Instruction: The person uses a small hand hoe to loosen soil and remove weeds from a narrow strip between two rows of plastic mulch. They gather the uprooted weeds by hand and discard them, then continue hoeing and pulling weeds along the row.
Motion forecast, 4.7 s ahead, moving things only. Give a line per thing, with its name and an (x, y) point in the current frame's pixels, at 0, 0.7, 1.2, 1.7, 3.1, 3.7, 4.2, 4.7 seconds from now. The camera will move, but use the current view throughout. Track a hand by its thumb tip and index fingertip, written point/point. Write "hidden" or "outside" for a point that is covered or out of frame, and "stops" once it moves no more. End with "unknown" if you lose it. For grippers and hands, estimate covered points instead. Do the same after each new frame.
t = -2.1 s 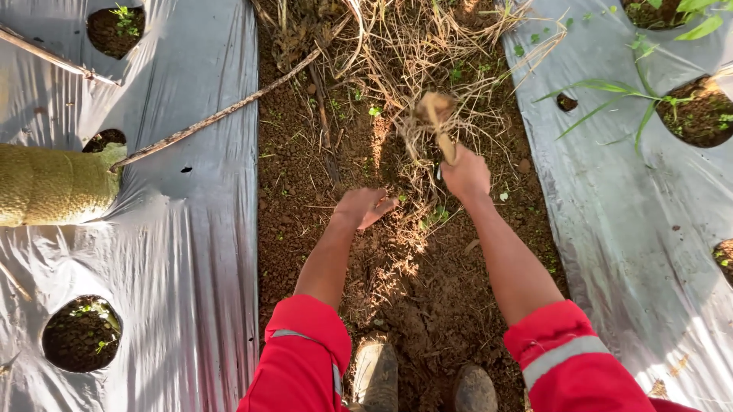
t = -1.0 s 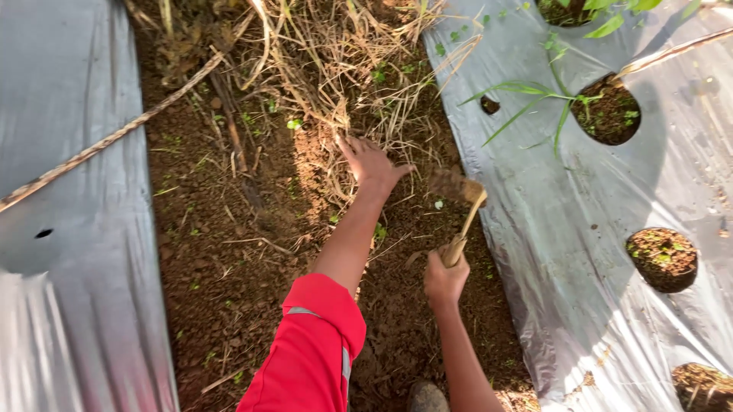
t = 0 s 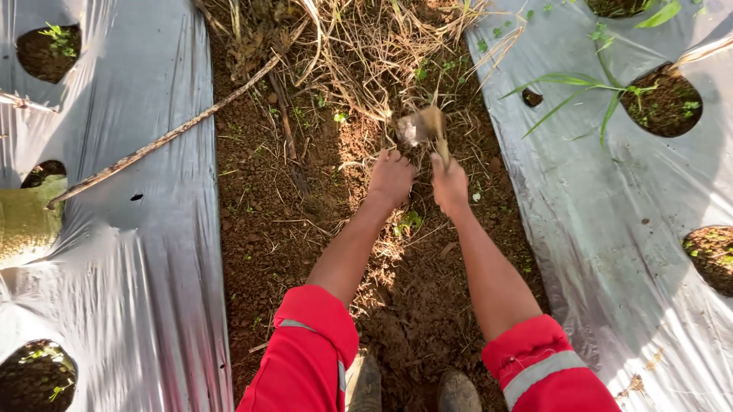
small hand hoe with wooden handle: (436, 135) (489, 191) (436, 215) (390, 133) (417, 172) (482, 233) (464, 227) (428, 170)
bunch of dry weeds and straw: (399, 183) (392, 202) (377, 210) (374, 232) (374, 232) (374, 232) (374, 232) (395, 245)
left hand: (408, 177)/(407, 176) (394, 191)/(392, 188) (385, 186)/(373, 176) (367, 190)/(358, 180) (345, 180)/(339, 175) (392, 151)/(381, 147) (412, 145)/(405, 139) (378, 252)/(387, 249)
right hand: (437, 154)/(432, 167) (476, 209)/(461, 219) (430, 232)/(410, 243) (388, 156)/(394, 170) (420, 205)/(421, 213) (459, 267)/(459, 275) (454, 264)/(453, 268) (435, 206)/(442, 205)

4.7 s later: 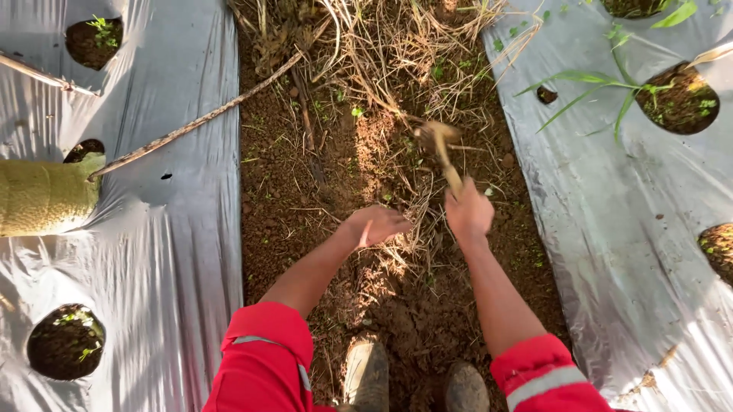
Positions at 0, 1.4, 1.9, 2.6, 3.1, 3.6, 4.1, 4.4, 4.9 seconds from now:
small hand hoe with wooden handle: (444, 158) (473, 176) (404, 147) (407, 170) (433, 195) (408, 137) (422, 182) (365, 153) (431, 184)
bunch of dry weeds and straw: (410, 227) (389, 241) (389, 241) (389, 241) (389, 241) (399, 247) (390, 254) (389, 255) (405, 248)
left hand: (393, 236)/(402, 233) (397, 166)/(401, 158) (367, 164)/(365, 154) (369, 185)/(364, 193) (382, 222)/(380, 229) (376, 239)/(381, 234) (397, 264)/(399, 240) (387, 273)/(390, 244) (394, 279)/(398, 255)
right hand: (450, 193)/(457, 192) (463, 193)/(456, 208) (408, 156)/(401, 175) (410, 178)/(402, 198) (436, 210)/(425, 233) (415, 143)/(409, 164) (427, 195)/(417, 215) (373, 155)/(374, 177) (438, 195)/(430, 219)

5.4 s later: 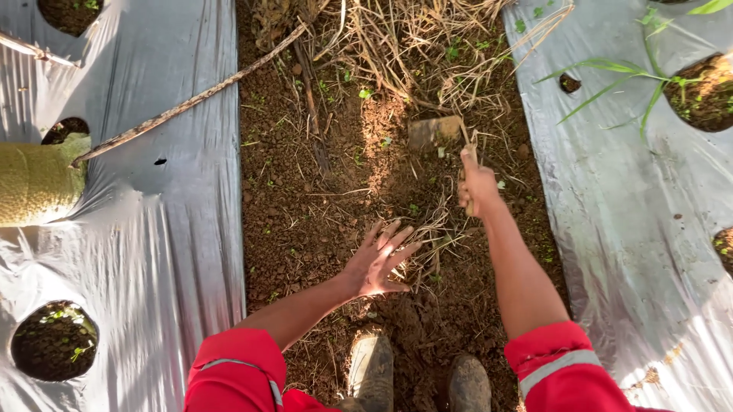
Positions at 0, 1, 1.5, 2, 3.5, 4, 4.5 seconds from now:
small hand hoe with wooden handle: (459, 144) (439, 272) (550, 228) outside outside outside outside
bunch of dry weeds and straw: (428, 240) (437, 248) (554, 194) outside outside hidden hidden
left hand: (409, 288)/(423, 244) (403, 278)/(436, 252) (510, 192)/(567, 197) (692, 361)/outside outside outside outside
right hand: (468, 152)/(463, 177) (427, 274)/(409, 290) (557, 219)/(528, 227) outside outside outside outside

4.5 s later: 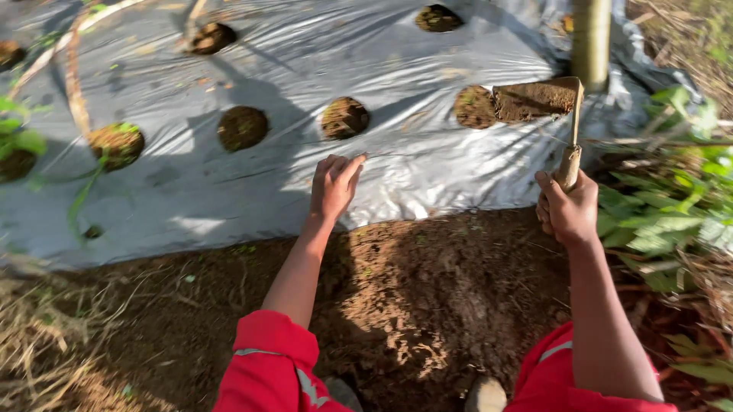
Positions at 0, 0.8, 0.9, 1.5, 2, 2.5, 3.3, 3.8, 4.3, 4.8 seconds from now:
small hand hoe with wooden handle: (566, 128) (193, 153) (181, 165) (137, 333) (172, 321) stops
long-bladed green grass weed: (87, 189) (87, 189) (87, 189) (87, 189) (87, 189) (87, 189) (87, 189) (90, 160) (42, 137) (41, 227)
left hand: (361, 166)/(364, 159) (272, 220)/(273, 226) (251, 239)/(254, 249) (60, 396)/(56, 406) (78, 367)/(85, 376) (76, 303)/(81, 317) (84, 281)/(86, 278) (66, 290)/(68, 286) (48, 247)/(59, 248) outside/(9, 234)
right hand: (540, 171)/(550, 188) (197, 179)/(219, 185) (182, 186)/(207, 191) (110, 333)/(130, 310) (165, 281)/(178, 272) (136, 196)/(138, 182) (123, 173)/(93, 164) (114, 152)/(117, 154) (42, 135)/(49, 131) (78, 190)/(82, 181)

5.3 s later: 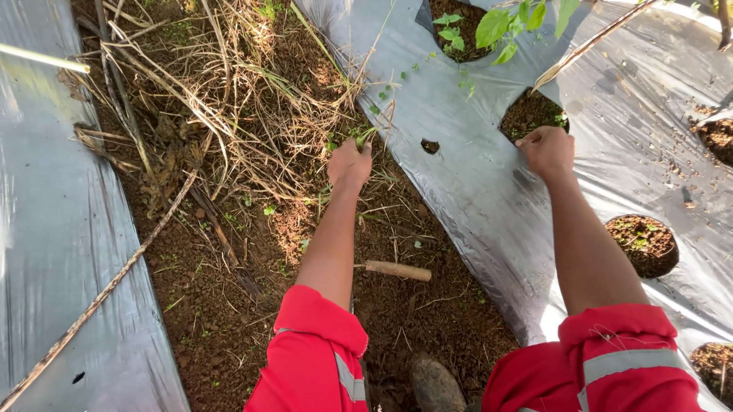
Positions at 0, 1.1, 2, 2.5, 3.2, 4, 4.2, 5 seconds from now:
long-bladed green grass weed: (360, 142) (370, 154) (369, 154) (369, 157) stops
left hand: (369, 147)/(362, 153) (383, 152)/(374, 160) (382, 156)/(373, 162) (379, 160)/(372, 169) (381, 159)/(371, 166) (379, 162)/(369, 172) (374, 162)/(365, 170) (374, 162)/(367, 165)
right hand: (521, 143)/(524, 141) (531, 123)/(531, 119) (564, 119)/(564, 117) (566, 116)/(558, 111) (568, 125)/(554, 115) (560, 123)/(546, 122) (579, 109)/(577, 102) (569, 100)/(574, 95)

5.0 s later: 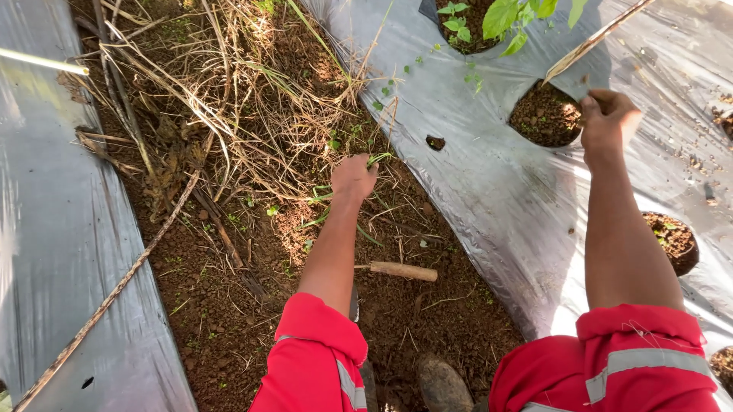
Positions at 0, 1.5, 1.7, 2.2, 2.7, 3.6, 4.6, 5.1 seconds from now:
long-bladed green grass weed: (370, 164) (415, 169) (420, 171) (355, 155) (356, 164) (400, 124) (428, 96) (439, 113)
dry branch with twiggy end: hidden hidden hidden hidden hidden (401, 144) (416, 108) (448, 115)
left hand: (378, 166)/(370, 168) (412, 120)/(432, 125) (422, 120)/(441, 124) (363, 139)/(363, 144) (371, 153)/(360, 156) (409, 152)/(392, 125) (431, 109)/(425, 107) (440, 122)/(427, 126)
right hand: (585, 97)/(590, 93) (421, 139)/(421, 131) (421, 142)/(423, 131) (413, 205)/(416, 195) (417, 227)/(407, 215) (449, 145)/(474, 137) (519, 65)/(493, 100) (626, 38)/(593, 85)

